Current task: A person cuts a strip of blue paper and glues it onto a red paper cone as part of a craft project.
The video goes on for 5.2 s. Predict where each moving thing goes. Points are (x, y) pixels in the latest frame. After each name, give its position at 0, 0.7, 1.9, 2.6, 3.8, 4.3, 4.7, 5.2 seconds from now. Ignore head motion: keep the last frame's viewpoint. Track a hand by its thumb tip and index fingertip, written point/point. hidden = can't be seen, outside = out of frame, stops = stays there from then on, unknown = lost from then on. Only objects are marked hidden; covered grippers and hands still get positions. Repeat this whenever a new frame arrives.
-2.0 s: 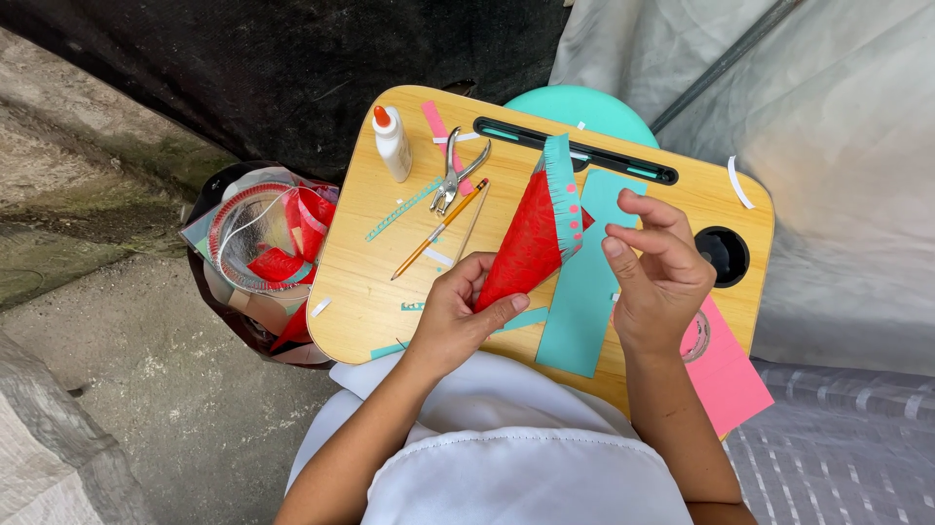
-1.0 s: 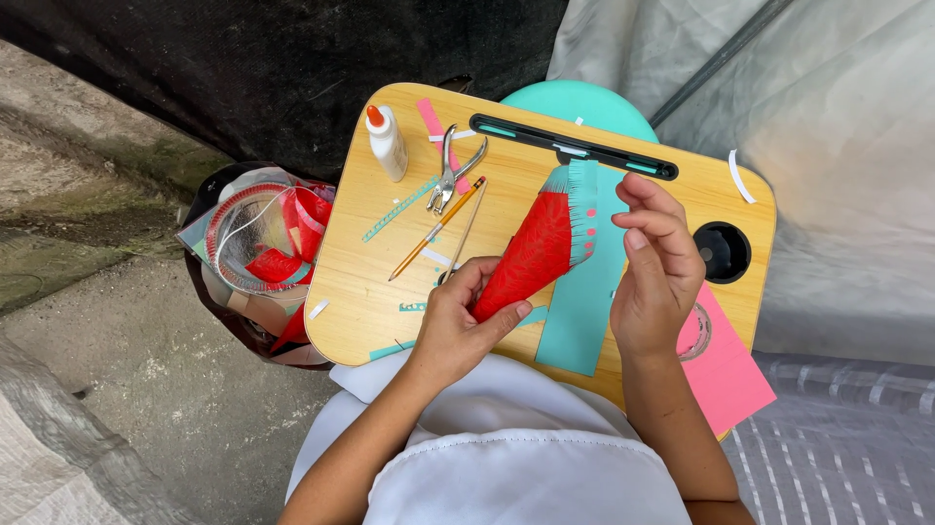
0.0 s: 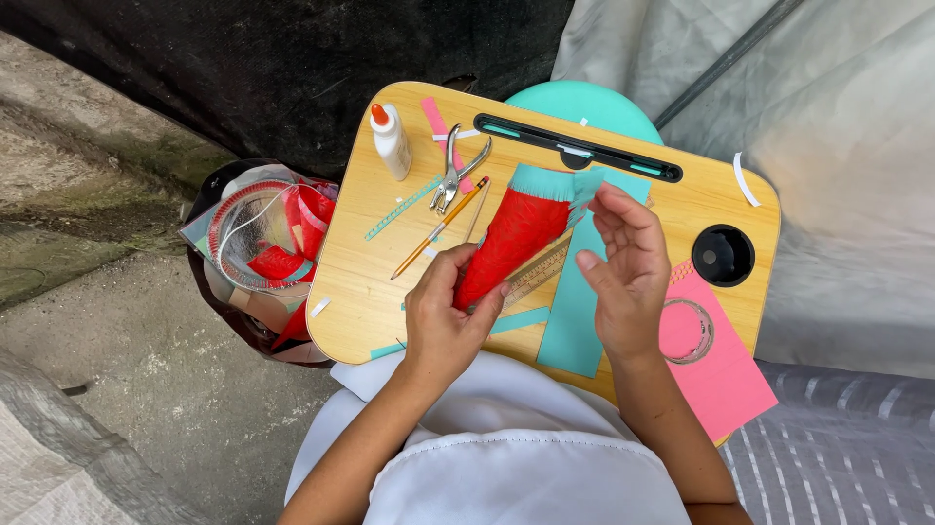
red paper cone with blue trim: (523, 227) (542, 229) (560, 238) (550, 242) (516, 256) (514, 256) (540, 242) (544, 232)
left hand: (501, 287)/(477, 250) (501, 279)/(475, 235) (511, 295)/(494, 262) (487, 270)/(475, 235) (487, 247)/(485, 250) (481, 238)/(475, 240) (386, 194)/(366, 172) (365, 142)/(426, 152)
right hand: (577, 252)/(610, 199) (504, 269)/(515, 218) (513, 282)/(525, 216) (518, 272)/(543, 229) (503, 305)/(510, 258) (505, 302)/(519, 261) (516, 282)/(516, 269) (522, 276)/(528, 268)

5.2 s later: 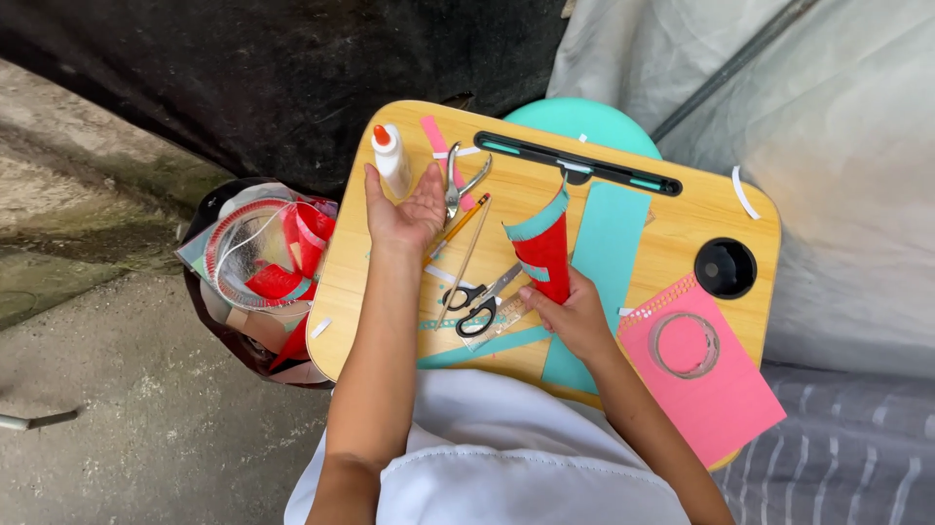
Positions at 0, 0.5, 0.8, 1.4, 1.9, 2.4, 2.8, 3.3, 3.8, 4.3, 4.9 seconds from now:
red paper cone with blue trim: (545, 251) (557, 251) (598, 242) (577, 259) (557, 283) (542, 296) (530, 310) (525, 314) (527, 311) (531, 307) (622, 195)
white glue bottle with orange tip: (392, 162) (410, 162) (393, 170) (367, 215) (356, 256) (352, 288) (377, 289) (379, 286) (379, 282) (380, 282) (370, 270)
left hand: (365, 163)/(426, 171) (388, 158)/(412, 162) (373, 170)/(404, 158) (373, 210)/(334, 193) (348, 246)/(338, 214) (356, 257)/(318, 238) (372, 254)/(355, 235) (391, 268)/(351, 244) (390, 267)/(348, 242) (388, 266)/(355, 244) (331, 251)/(352, 235)
right hand: (524, 295)/(530, 286) (545, 282)/(557, 259) (577, 273)/(589, 259) (550, 286)/(572, 258) (534, 324)/(548, 291) (517, 346)/(519, 318) (504, 365)/(506, 338) (501, 368)/(498, 341) (501, 366)/(500, 336) (507, 362)/(504, 337) (581, 242)/(601, 228)

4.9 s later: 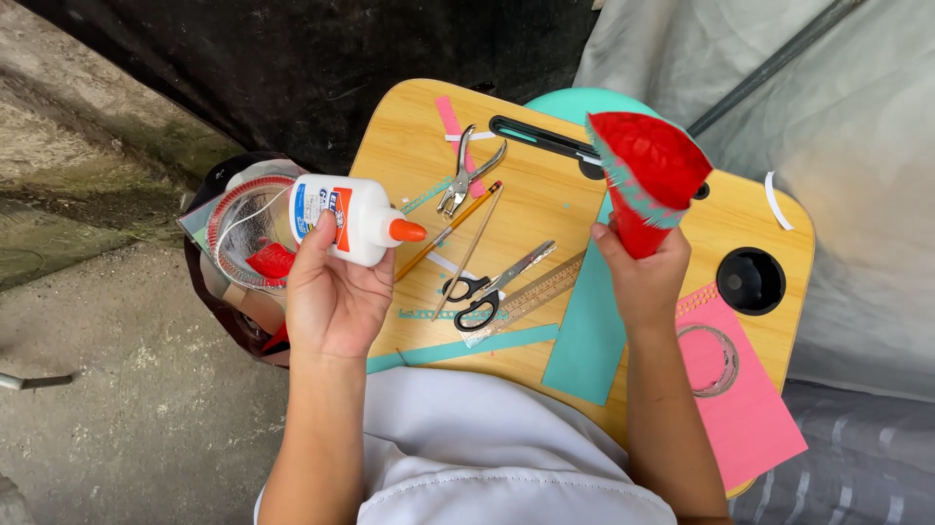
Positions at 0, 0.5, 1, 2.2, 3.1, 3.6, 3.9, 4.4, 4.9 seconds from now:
red paper cone with blue trim: (644, 182) (561, 242) (574, 269) (529, 278) (525, 286) stops
white glue bottle with orange tip: (348, 217) (363, 221) (375, 223) (367, 218) (366, 242) (368, 239) (368, 238) (371, 233) (374, 230)
left hand: (320, 214)/(347, 200) (338, 213)/(366, 203) (351, 216)/(380, 207) (353, 217)/(369, 199) (410, 251)/(336, 215) (405, 250)/(337, 215) (405, 251)/(342, 218) (408, 241)/(342, 210) (411, 239)/(349, 208)
right hand: (595, 231)/(619, 218) (580, 259)/(611, 253) (544, 330)/(529, 308) (559, 294)/(499, 305) (548, 300)/(507, 316) stops

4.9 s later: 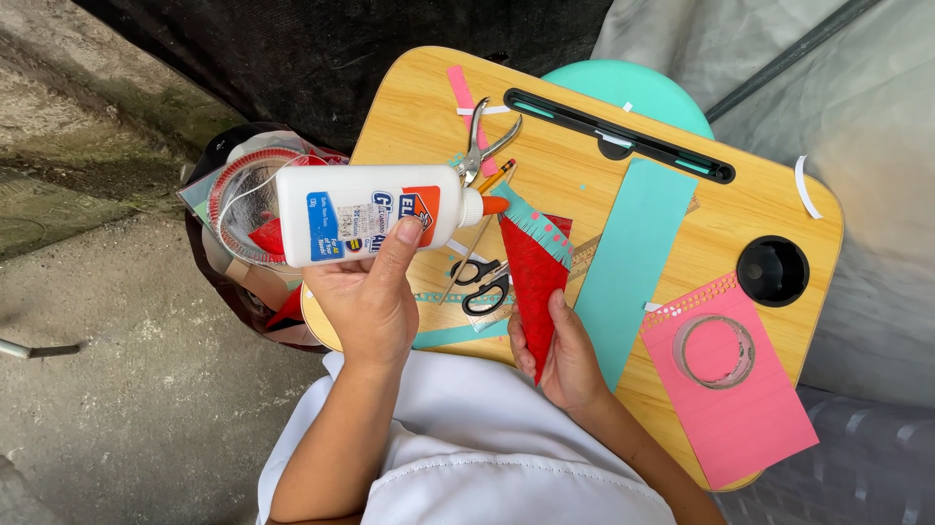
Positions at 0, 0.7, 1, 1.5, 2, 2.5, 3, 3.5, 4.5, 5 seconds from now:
white glue bottle with orange tip: (380, 211) (378, 214) (377, 215) (379, 216) (381, 216) (382, 215) (384, 218) (387, 217) (351, 204) (369, 205)
left hand: (418, 222)/(352, 187) (409, 224)/(347, 192) (408, 226)/(348, 194) (412, 224)/(350, 192) (414, 223)/(350, 192) (414, 222)/(352, 192) (416, 225)/(358, 195) (418, 226)/(362, 194) (370, 208)/(330, 181) (397, 211)/(341, 180)

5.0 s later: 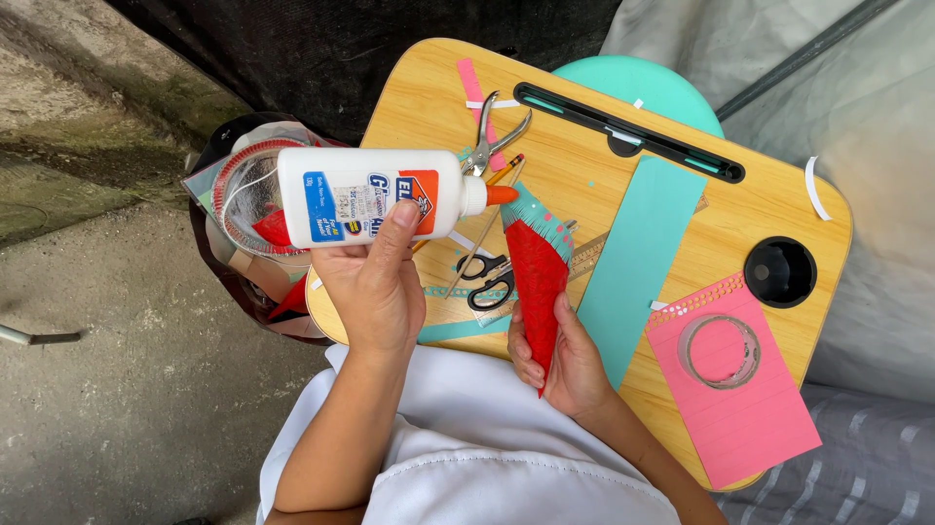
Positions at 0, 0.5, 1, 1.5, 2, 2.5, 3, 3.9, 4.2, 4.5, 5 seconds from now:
white glue bottle with orange tip: (381, 195) (381, 196) (383, 198) (360, 190) (393, 204) (403, 203) (406, 203) (394, 198) (412, 203) stops
left hand: (410, 202)/(354, 170) (410, 202)/(356, 171) (411, 204)/(360, 174) (342, 198)/(347, 170) (418, 213)/(373, 178) (431, 211)/(378, 177) (434, 210)/(382, 179) (412, 204)/(378, 176) (435, 210)/(393, 179) stops
right hand: (563, 296)/(517, 316) (562, 297)/(517, 317) (561, 297)/(515, 317) (566, 290)/(518, 318) (569, 289)/(523, 325) (567, 290)/(521, 326) (566, 290)/(519, 326) (577, 287)/(530, 320) stops

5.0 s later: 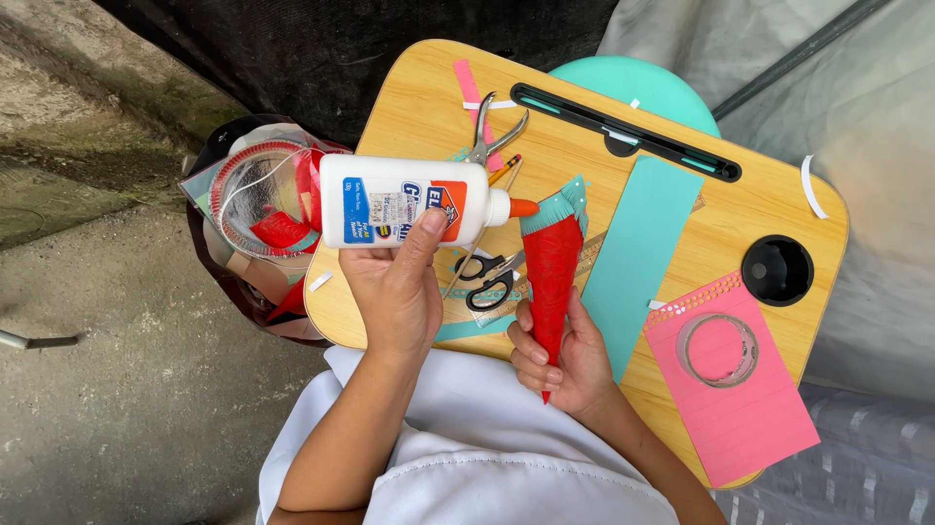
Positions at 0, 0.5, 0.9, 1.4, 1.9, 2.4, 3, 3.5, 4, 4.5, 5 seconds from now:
red paper cone with blue trim: (552, 270) (561, 258) (590, 247) (618, 237) (568, 268) (550, 274) (547, 272) (548, 273) stops
white glue bottle with orange tip: (413, 203) (387, 192) (385, 193) (385, 195) (394, 202) (411, 211) (415, 208) (417, 208) (413, 208) (399, 200) (409, 199)
left hand: (439, 210)/(394, 178) (391, 196)/(376, 169) (375, 195)/(372, 171) (373, 200)/(370, 173) (398, 205)/(382, 178) (435, 219)/(391, 187) (438, 214)/(395, 183) (441, 213)/(400, 180) (439, 215)/(399, 186) (390, 203)/(390, 178) (399, 203)/(400, 178)
right hand: (575, 288)/(529, 323) (583, 278)/(530, 304) (607, 281)/(556, 269) (610, 284)/(605, 252) (549, 318)/(526, 294) (532, 323)/(510, 301) (530, 322)/(509, 300) (531, 321)/(509, 299) (532, 321)/(511, 299) (569, 295)/(521, 291) (575, 292)/(518, 282)

